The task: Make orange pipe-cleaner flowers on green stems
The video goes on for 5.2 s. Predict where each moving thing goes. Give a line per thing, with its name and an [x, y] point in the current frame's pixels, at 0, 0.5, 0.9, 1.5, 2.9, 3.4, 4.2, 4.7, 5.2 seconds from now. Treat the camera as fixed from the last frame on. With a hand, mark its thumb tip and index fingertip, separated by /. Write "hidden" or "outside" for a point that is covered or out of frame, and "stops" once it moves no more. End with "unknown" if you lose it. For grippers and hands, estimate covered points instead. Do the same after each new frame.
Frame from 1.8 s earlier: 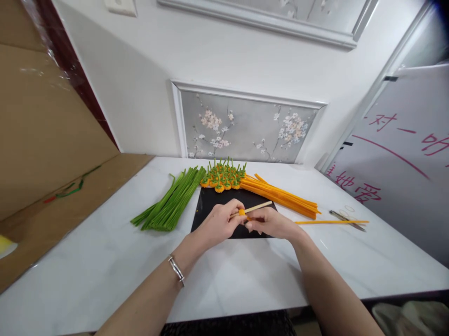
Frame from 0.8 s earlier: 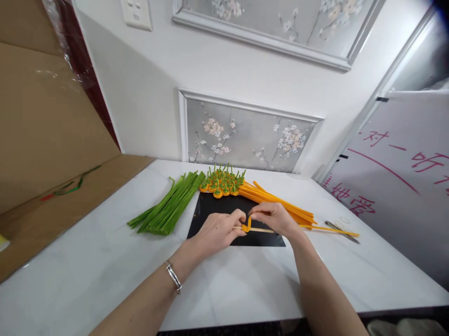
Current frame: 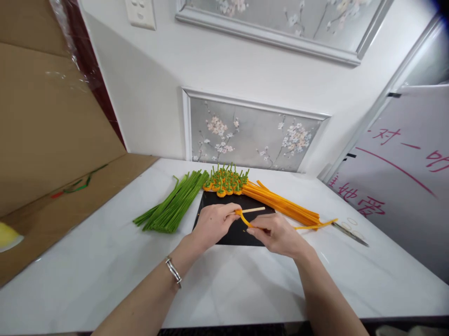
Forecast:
thin wooden stick: [245, 211] [255, 227] [254, 217] [246, 213] [248, 221] [252, 220] [249, 223] [249, 212] [249, 211]
orange pipe cleaner: [281, 229] [282, 213] [283, 225] [275, 224] [268, 213] [250, 219] [255, 218] [249, 212] [249, 211]
left hand: [237, 214]/[243, 212] [245, 230]/[249, 229] [243, 221]/[251, 211] [236, 217]/[245, 213] [239, 225]/[249, 221] [245, 225]/[251, 209] [242, 228]/[253, 223] [245, 217]/[251, 210] [244, 218]/[243, 224]
right hand: [250, 229]/[259, 241] [256, 211]/[255, 213] [251, 225]/[256, 236] [253, 219]/[252, 225] [258, 213]/[255, 215] [256, 219]/[255, 226] [257, 214]/[255, 216] [259, 217]/[257, 224] [258, 205]/[255, 220]

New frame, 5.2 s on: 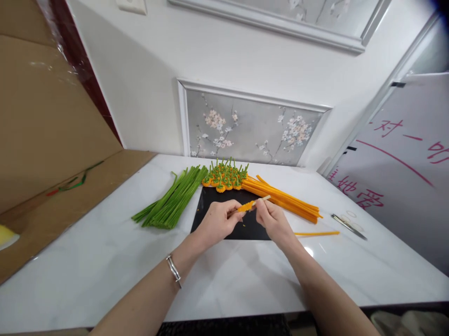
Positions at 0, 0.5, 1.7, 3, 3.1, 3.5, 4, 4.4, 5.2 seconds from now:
thin wooden stick: [248, 206] [246, 208] [237, 209] [240, 211] [238, 209] [240, 214] [241, 221] [241, 215] [239, 211]
orange pipe cleaner: [248, 206] [246, 208] [241, 217] [246, 215] [245, 219] [245, 213] [245, 213] [244, 215] [246, 216]
left hand: [243, 212]/[243, 219] [250, 212]/[251, 211] [234, 210]/[238, 209] [238, 212]/[246, 210] [236, 211]/[244, 208] [240, 217]/[245, 217] [244, 222]/[241, 228] [244, 217]/[247, 212] [240, 213]/[246, 209]
right hand: [257, 199]/[255, 214] [255, 202]/[257, 219] [246, 225]/[250, 233] [250, 224]/[252, 232] [251, 230]/[257, 239] [250, 208]/[250, 217] [244, 198]/[244, 203] [250, 213]/[254, 221] [256, 216]/[257, 226]

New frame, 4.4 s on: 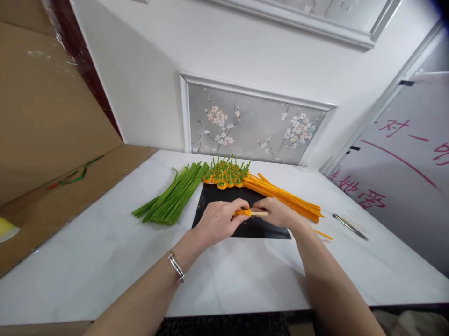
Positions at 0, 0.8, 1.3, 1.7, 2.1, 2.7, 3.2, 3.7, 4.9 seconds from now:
thin wooden stick: [243, 213] [240, 208] [241, 213] [239, 206] [235, 206] [239, 214] [238, 207] stops
left hand: [245, 214]/[248, 210] [241, 211]/[247, 207] [246, 216]/[245, 219] [242, 208]/[247, 201] [239, 208]/[245, 207] [246, 216]/[248, 217] [247, 210]/[250, 202] [243, 206]/[248, 203] [242, 206]/[243, 208]
right hand: [251, 211]/[255, 219] [258, 214]/[259, 223] [254, 201]/[255, 209] [256, 216]/[259, 225] [254, 223]/[269, 232] [254, 199]/[257, 208] [254, 207]/[256, 217] [252, 214]/[255, 224] [248, 206]/[248, 212]

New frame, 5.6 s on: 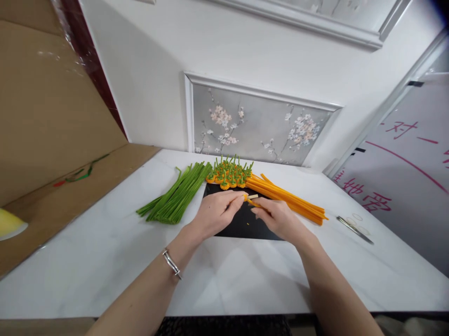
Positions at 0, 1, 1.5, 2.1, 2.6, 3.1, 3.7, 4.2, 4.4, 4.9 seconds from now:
thin wooden stick: [235, 201] [237, 205] [233, 201] [231, 200] [232, 202] [235, 207] [230, 203] [229, 205] [231, 207] [234, 210]
orange pipe cleaner: [247, 199] [250, 203] [247, 200] [246, 199] [247, 201] [251, 204] [248, 202] [248, 207] [250, 208] [249, 210]
left hand: [243, 199]/[249, 200] [247, 208]/[251, 209] [244, 201]/[242, 198] [243, 198]/[243, 199] [244, 201]/[246, 198] [247, 208]/[247, 209] [244, 201]/[249, 196] [244, 205]/[249, 197] [246, 209]/[250, 205] [250, 212]/[251, 204]
right hand: [254, 209]/[254, 212] [262, 195]/[259, 200] [263, 207]/[261, 211] [262, 208]/[260, 213] [257, 209]/[253, 212] [255, 191]/[252, 196] [256, 211]/[262, 221] [257, 210]/[256, 216] [257, 201]/[256, 206] [252, 194]/[254, 202]

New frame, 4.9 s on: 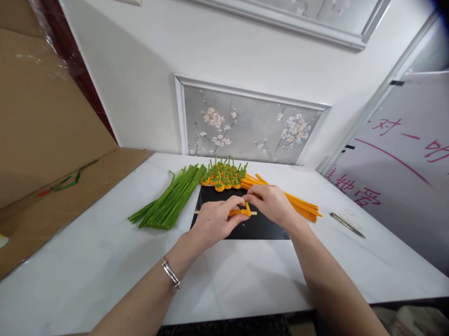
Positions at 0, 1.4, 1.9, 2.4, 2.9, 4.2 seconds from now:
orange pipe cleaner: [244, 212] [245, 211] [243, 203] [238, 206] [237, 206] [245, 210]
left hand: [245, 214]/[246, 206] [243, 214]/[247, 212] [239, 204]/[245, 200] [241, 207]/[240, 213] [238, 208]/[242, 207] [239, 213]/[244, 213]
right hand: [247, 196]/[249, 203] [249, 200]/[249, 204] [252, 200]/[249, 205] [244, 204]/[248, 215] [249, 201]/[252, 211] [250, 203]/[247, 205]

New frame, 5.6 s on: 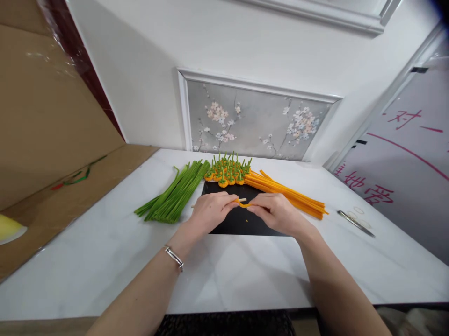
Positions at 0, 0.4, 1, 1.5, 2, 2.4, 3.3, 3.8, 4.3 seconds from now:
thin wooden stick: [223, 203] [229, 208] [228, 204] [229, 205] [227, 208] [228, 207] [234, 211] [238, 201] [235, 199]
orange pipe cleaner: [241, 204] [249, 206] [243, 202] [241, 204] [237, 205] [239, 205] [243, 214] [240, 205] [236, 203]
left hand: [237, 203]/[240, 201] [246, 211]/[246, 211] [242, 204]/[246, 203] [240, 205]/[244, 209] [241, 208]/[241, 213] [239, 208]/[242, 212] [240, 212]/[243, 223] [237, 204]/[241, 213] [234, 203]/[239, 194]
right hand: [250, 207]/[251, 215] [254, 193]/[252, 196] [254, 200]/[248, 203] [248, 200]/[249, 209] [246, 202]/[253, 214] [247, 201]/[249, 211] [244, 208]/[246, 214] [247, 213]/[244, 207] [250, 208]/[250, 217]

